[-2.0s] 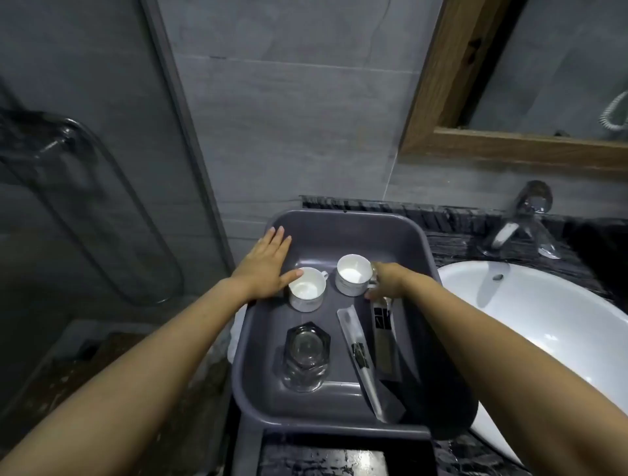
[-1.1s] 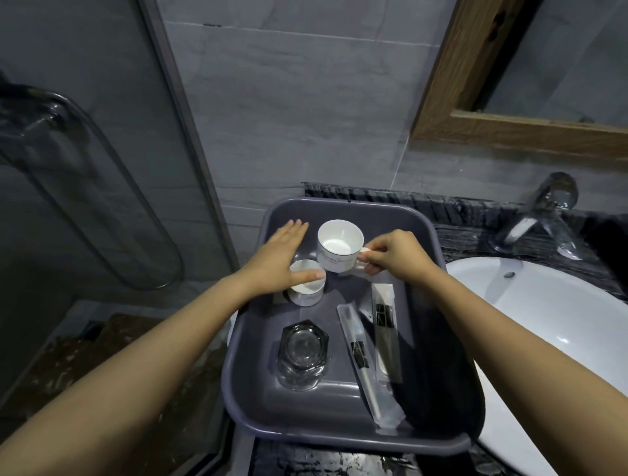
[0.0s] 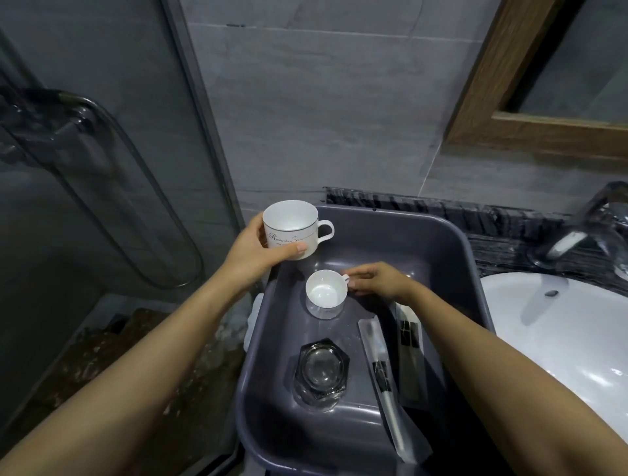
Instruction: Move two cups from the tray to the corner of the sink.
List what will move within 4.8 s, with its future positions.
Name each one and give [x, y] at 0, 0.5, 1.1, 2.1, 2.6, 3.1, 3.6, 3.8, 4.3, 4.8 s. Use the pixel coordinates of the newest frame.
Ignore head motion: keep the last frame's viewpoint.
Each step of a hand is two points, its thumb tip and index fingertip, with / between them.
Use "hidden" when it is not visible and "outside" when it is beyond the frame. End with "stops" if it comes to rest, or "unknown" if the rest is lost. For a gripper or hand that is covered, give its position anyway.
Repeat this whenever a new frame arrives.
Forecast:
white cup with handle: [291, 229] [294, 226] [325, 198] outside outside outside outside stops
white cup with handle: [326, 293] [327, 285] [391, 227] outside outside outside outside outside outside outside
left hand: [303, 248]/[285, 212] [303, 244]/[291, 212] [338, 220]/[322, 179] outside outside outside outside outside outside outside
right hand: [350, 286]/[343, 276] [353, 285]/[346, 282] [425, 234]/[417, 231] outside outside outside outside outside outside outside

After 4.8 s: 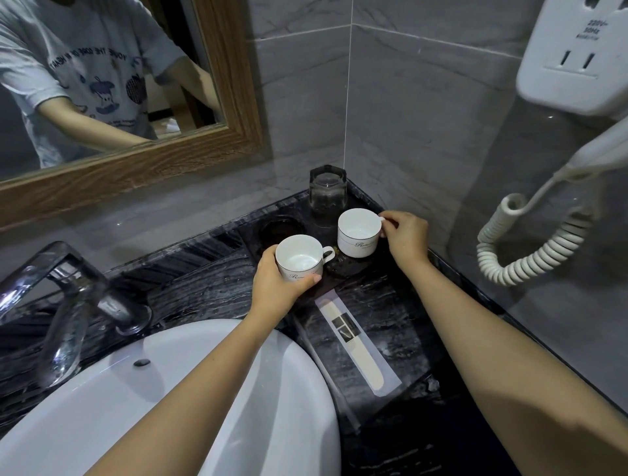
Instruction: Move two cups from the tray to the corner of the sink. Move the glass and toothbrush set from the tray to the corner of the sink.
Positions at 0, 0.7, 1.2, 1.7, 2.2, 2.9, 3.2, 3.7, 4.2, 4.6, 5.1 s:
left hand: [319, 277]/[288, 245] [272, 304]/[252, 274] outside unknown
right hand: [386, 221]/[379, 218] [362, 277]/[392, 251] outside/[182, 426] outside outside outside outside outside outside outside outside

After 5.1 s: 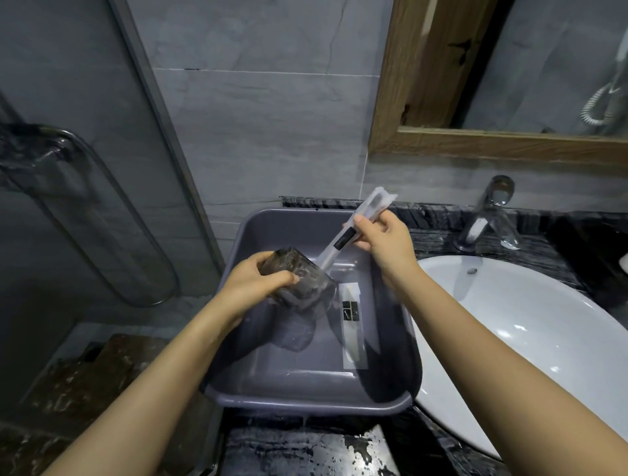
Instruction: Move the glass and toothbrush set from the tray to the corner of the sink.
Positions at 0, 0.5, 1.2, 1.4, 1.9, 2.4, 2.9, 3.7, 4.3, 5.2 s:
hexagonal drinking glass: [299, 281] [414, 247] outside outside outside outside stops
wrapped toothbrush set: [346, 237] [525, 203] outside outside outside outside outside outside outside outside
left hand: [299, 281]/[295, 262] [429, 245]/[411, 203] outside outside outside outside outside outside outside outside
right hand: [355, 218]/[356, 225] [544, 173]/[539, 182] outside outside outside outside outside outside outside outside

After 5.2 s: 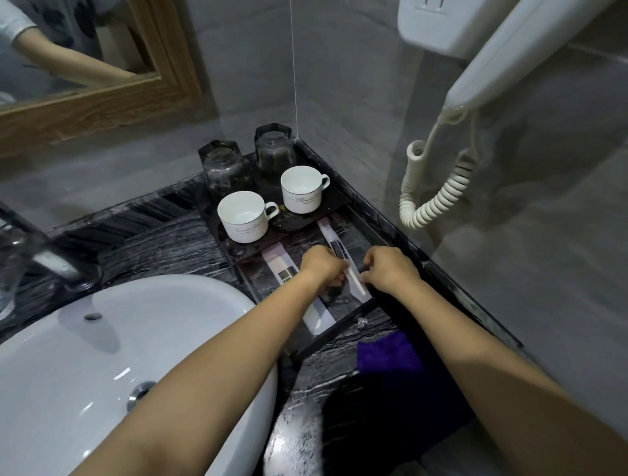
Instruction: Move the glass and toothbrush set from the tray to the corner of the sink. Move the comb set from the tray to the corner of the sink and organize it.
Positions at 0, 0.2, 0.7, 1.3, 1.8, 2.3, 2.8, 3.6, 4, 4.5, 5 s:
wrapped toothbrush set: [344, 260] [336, 263] [325, 270] [325, 270] [325, 270] [325, 270] [325, 270] [325, 270] [325, 270] [325, 270] [337, 259]
wrapped comb set: hidden hidden hidden outside outside outside outside hidden outside [276, 300] [297, 282]
left hand: [346, 264]/[343, 268] [326, 268]/[319, 278] [101, 379]/[125, 350] unknown
right hand: [361, 275]/[366, 264] [344, 287]/[352, 266] [155, 398]/[185, 360] unknown

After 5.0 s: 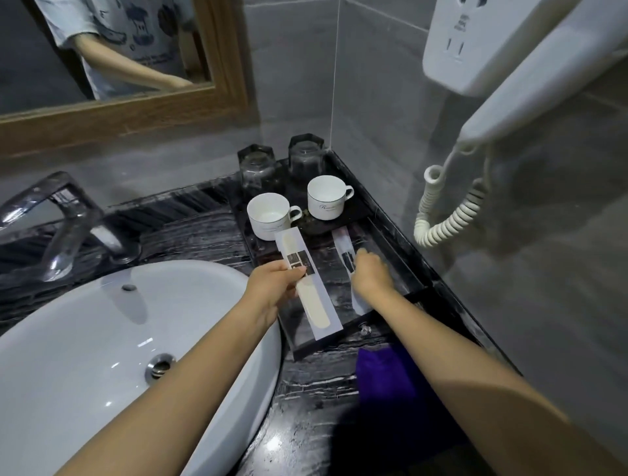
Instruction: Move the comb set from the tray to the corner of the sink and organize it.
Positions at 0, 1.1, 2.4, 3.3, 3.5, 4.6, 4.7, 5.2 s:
wrapped toothbrush set: [351, 267] [364, 257] [364, 257] [364, 257] [364, 257] [364, 257] [364, 257] hidden
wrapped comb set: [308, 283] [344, 279] [337, 276] [335, 276] [335, 274] [325, 256] [325, 256] hidden
dark translucent drawer: [339, 280] [339, 280] [339, 280] [338, 282] [337, 281] [326, 261] [323, 259] [315, 247]
left hand: [305, 272]/[306, 269] [342, 264]/[335, 268] [324, 290]/[332, 266] [340, 312]/[358, 297] [353, 293]/[367, 281] [258, 270]/[249, 247] [259, 271]/[249, 247] [261, 279]/[250, 245]
right hand: [357, 274]/[361, 258] [353, 279]/[350, 275] [373, 280]/[365, 267] [364, 329]/[367, 326] [363, 329]/[366, 327] [345, 291]/[347, 289] [341, 279]/[343, 278] [322, 250]/[327, 252]

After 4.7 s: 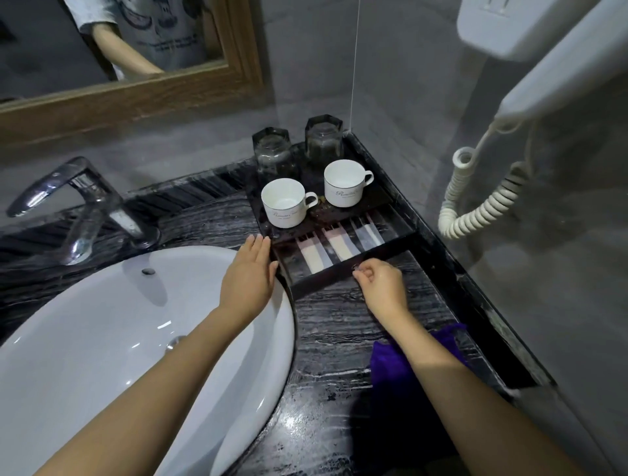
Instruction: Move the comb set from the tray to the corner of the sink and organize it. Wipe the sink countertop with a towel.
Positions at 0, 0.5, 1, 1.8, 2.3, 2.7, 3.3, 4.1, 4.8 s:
dark translucent drawer: [339, 248] [332, 236] [333, 235] [333, 235] [333, 235] [333, 235] [333, 235] [333, 235] hidden
purple towel: [412, 383] [412, 383] [412, 383] [431, 411] outside outside outside outside outside
left hand: [273, 259]/[264, 235] [275, 267]/[264, 232] [310, 299]/[295, 264] [400, 384]/[391, 383] outside outside outside outside outside
right hand: [358, 269]/[360, 268] [339, 239]/[343, 240] [371, 278]/[367, 267] [431, 370]/[437, 355] [359, 458]/[339, 445] [292, 448]/[298, 415] outside/[252, 463] outside outside

